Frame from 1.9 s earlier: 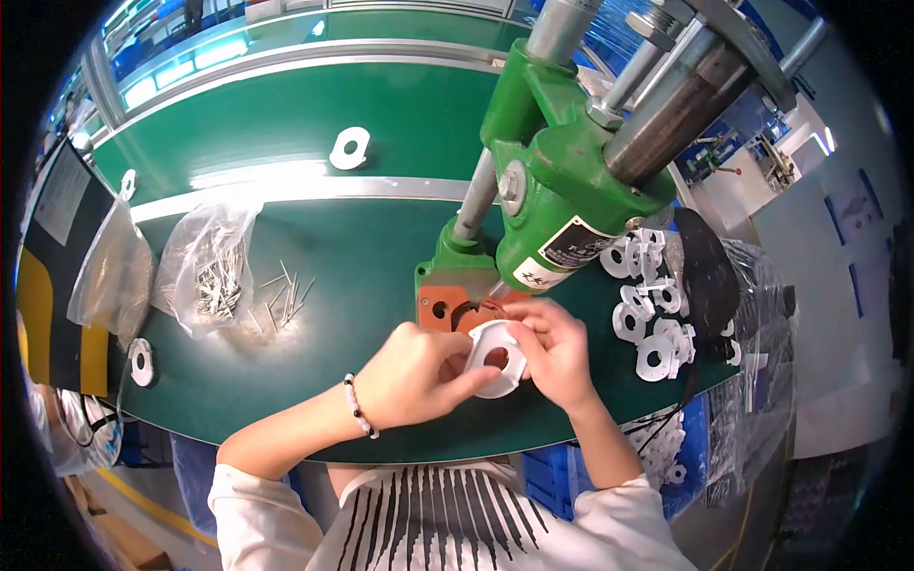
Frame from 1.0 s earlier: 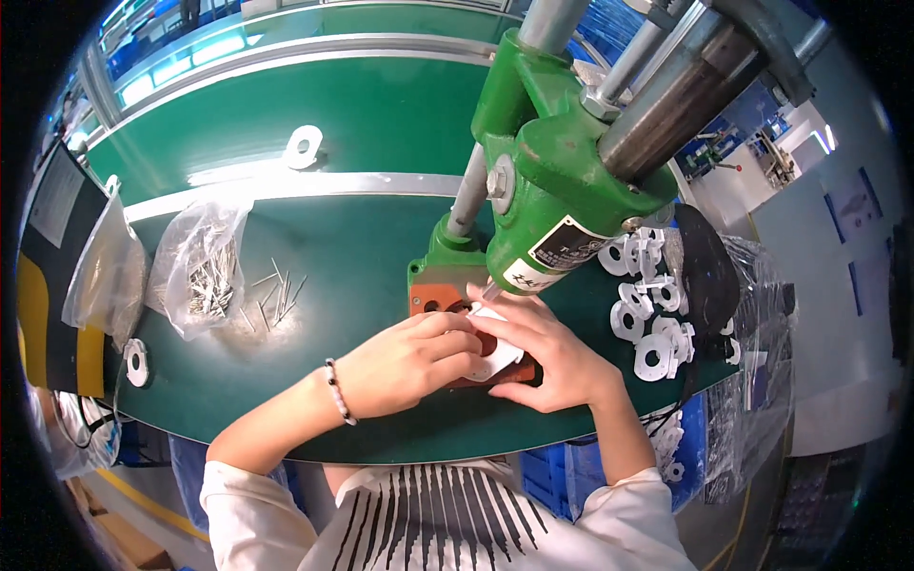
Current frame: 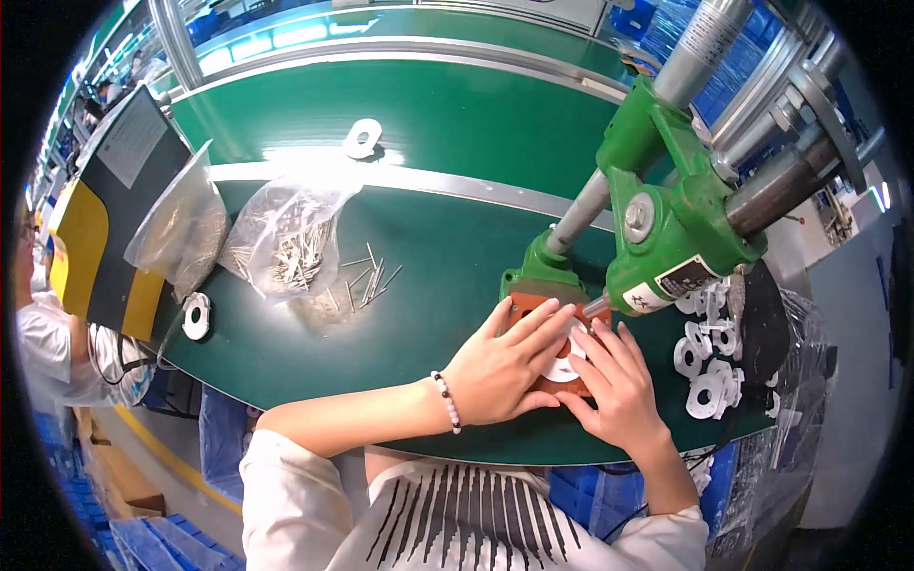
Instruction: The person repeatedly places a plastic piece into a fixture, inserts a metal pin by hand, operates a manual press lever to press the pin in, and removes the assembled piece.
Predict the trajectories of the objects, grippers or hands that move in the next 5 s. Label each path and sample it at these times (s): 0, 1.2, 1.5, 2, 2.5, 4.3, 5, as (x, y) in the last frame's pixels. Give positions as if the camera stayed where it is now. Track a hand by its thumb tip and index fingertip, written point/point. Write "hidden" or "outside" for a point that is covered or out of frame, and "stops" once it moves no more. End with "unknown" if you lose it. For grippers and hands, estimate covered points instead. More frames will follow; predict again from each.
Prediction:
metal press lever with red grip: hidden hidden hidden hidden hidden (853, 304) (782, 385)
thin metal pin: hidden (570, 308) (568, 311) (570, 311) (574, 312) (578, 329) hidden
left hand: (555, 402)/(561, 333) (565, 305)/(568, 296) (562, 310)/(565, 303) (561, 314)/(564, 306) (563, 320)/(573, 307) (545, 418)/(566, 393) (532, 410)/(555, 386)
right hand: (565, 396)/(576, 356) (546, 408)/(557, 378) stops

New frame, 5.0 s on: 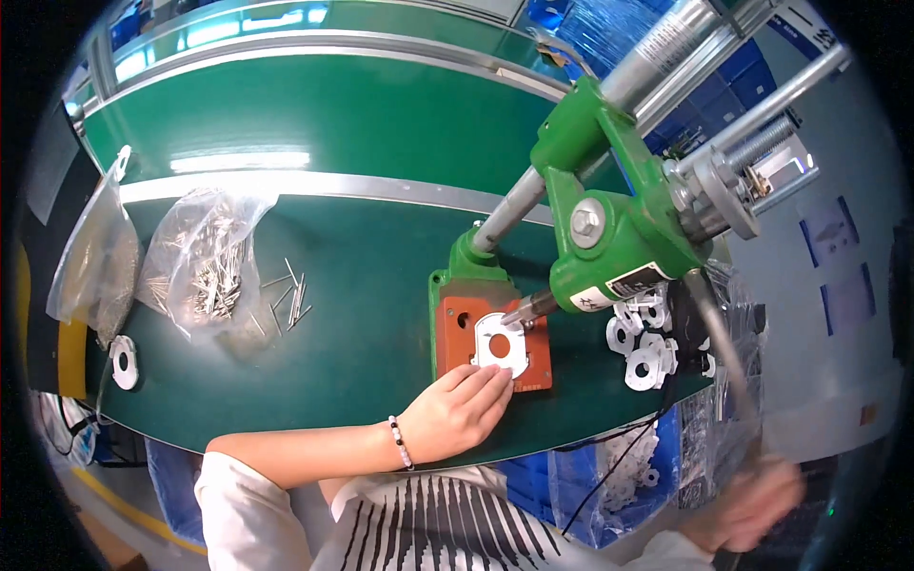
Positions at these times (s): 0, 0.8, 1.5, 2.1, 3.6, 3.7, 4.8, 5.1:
white plastic ring piece: (500, 345) (508, 339) (447, 259) (344, 124) stops
white plastic ring piece: hidden hidden (608, 318) (521, 353) (512, 347) stops
thin metal pin: hidden hidden hidden hidden hidden hidden (479, 308) (507, 312)
left hand: (486, 410)/(505, 383) (492, 320)/(482, 301) (352, 127)/(351, 133) (468, 352)/(485, 321) (305, 294)/(300, 287) (304, 295)/(298, 288) (474, 313)/(475, 300) (500, 311)/(503, 301)
right hand: (698, 524)/(693, 516) (579, 200)/(577, 199) (597, 334)/(607, 321) (501, 381)/(516, 368) (513, 389)/(537, 344) (519, 393)/(542, 352) (493, 398)/(495, 373) (491, 395)/(494, 373)

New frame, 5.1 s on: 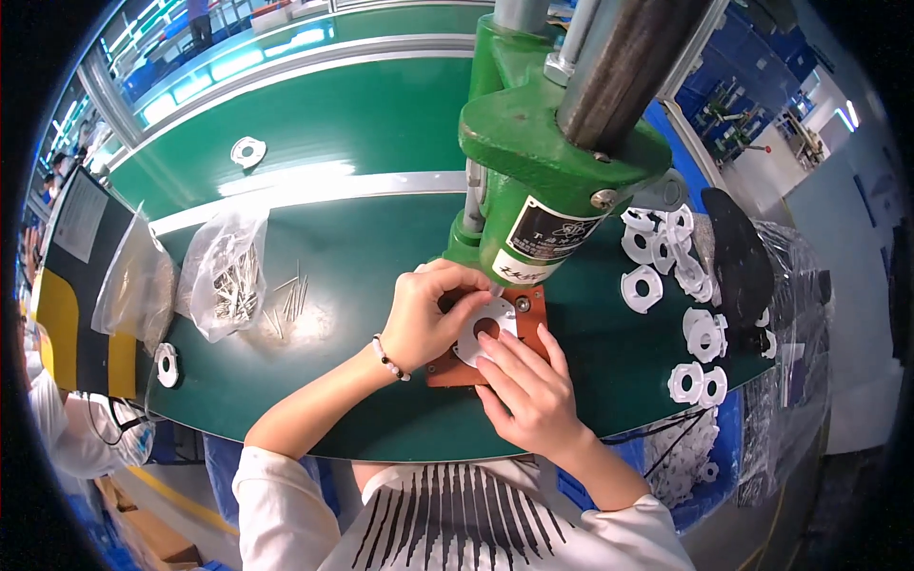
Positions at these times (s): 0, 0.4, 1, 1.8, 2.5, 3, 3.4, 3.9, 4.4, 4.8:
white plastic ring piece: (487, 331) (487, 331) (487, 331) (487, 331) (487, 331) (487, 331) (487, 331) (493, 332) (408, 206) (369, 148)
white plastic ring piece: (641, 288) (641, 288) (641, 288) (641, 288) (641, 288) (641, 288) (641, 288) (641, 288) (641, 288) (627, 307)
metal press lever with red grip: hidden hidden hidden hidden (866, 168) (651, 352) (833, 264) hidden hidden hidden
thin metal pin: (493, 295) (492, 295) (495, 293) (505, 297) (515, 305) hidden hidden hidden hidden hidden
left hand: (484, 295)/(486, 284) (483, 294)/(485, 283) (484, 300)/(492, 285) (494, 309)/(499, 291) (489, 391)/(489, 371) (482, 392)/(482, 371) (475, 382)/(472, 365) (494, 318)/(495, 292) (385, 178)/(385, 166) (374, 134)/(343, 116)

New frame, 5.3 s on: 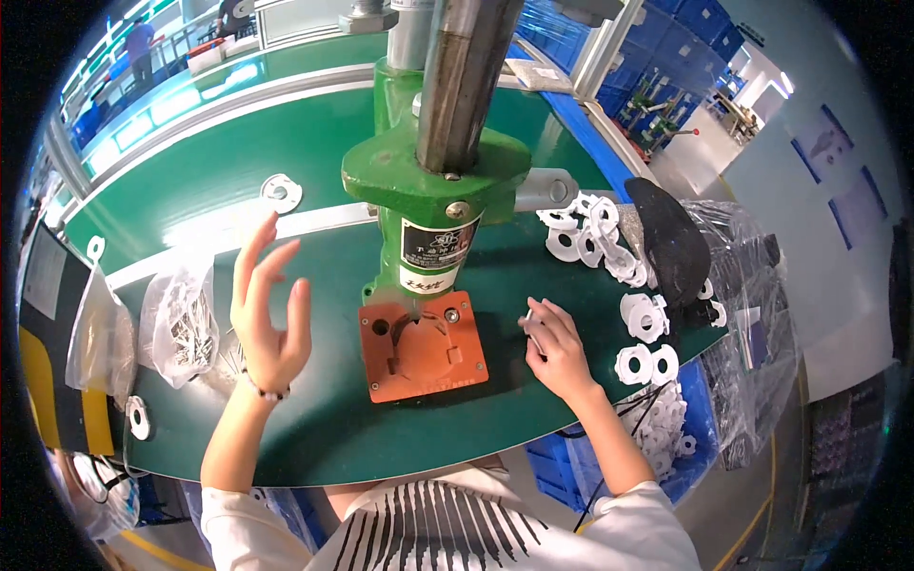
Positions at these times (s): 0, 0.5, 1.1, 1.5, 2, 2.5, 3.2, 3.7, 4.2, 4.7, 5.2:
white plastic ring piece: (536, 330) (473, 387) (433, 363) (421, 358) (409, 339) (413, 343) (424, 354) (424, 367) (417, 343) (421, 345) (413, 346)
left hand: (294, 283)/(290, 240) (446, 378)/(450, 345) (404, 381)/(411, 344) (409, 384)/(408, 365) (443, 378)/(431, 350) (412, 387)/(412, 371) (418, 388)/(416, 338) (402, 400)/(407, 362) (401, 367)/(402, 344) (355, 367)/(352, 345) (303, 358)/(302, 337)
right hand: (527, 340)/(525, 323) (522, 343)/(460, 346) (472, 374)/(466, 378) (475, 358)/(468, 353) (476, 350)/(445, 334) (447, 377)/(442, 334) (435, 405)/(433, 378) (439, 409)/(432, 397) (416, 378)/(412, 359) (439, 390)/(432, 347) (432, 371)/(426, 314)

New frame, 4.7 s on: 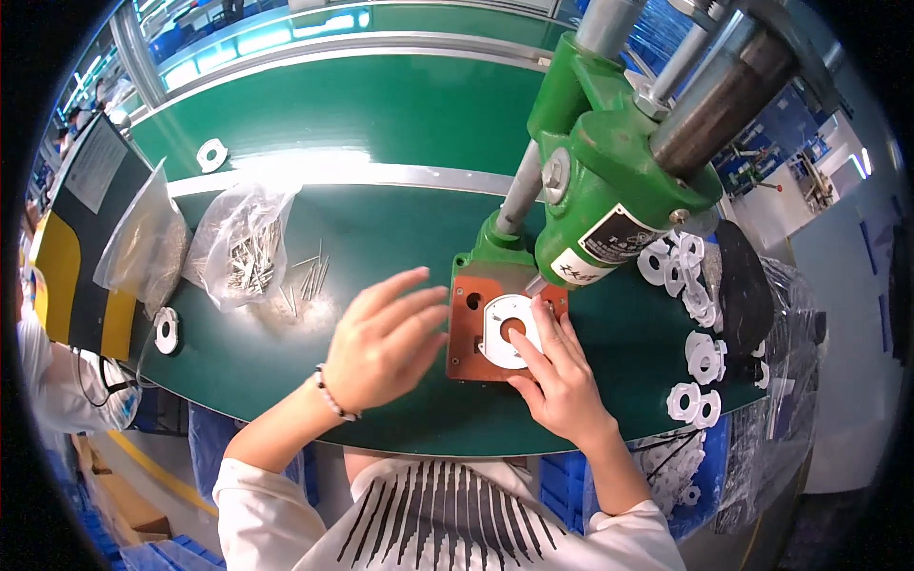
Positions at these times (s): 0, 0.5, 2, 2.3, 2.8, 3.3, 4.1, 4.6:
thin metal pin: hidden hidden (407, 242) (510, 291) (515, 295) (514, 293) (516, 299) (523, 297)
left hand: (434, 337)/(441, 313) (378, 314)/(385, 292) (400, 250)/(398, 243) (491, 297)/(491, 286) (506, 300)/(507, 288) (503, 298)/(507, 287) (500, 308)/(511, 296) (505, 309)/(516, 298)
right hand: (508, 380)/(515, 335) (509, 360)/(521, 301) (534, 422)/(536, 390) (508, 391)/(513, 362) (511, 388)/(512, 362) (512, 387)/(514, 361) (639, 352)/(632, 333) (689, 102)/(667, 96)

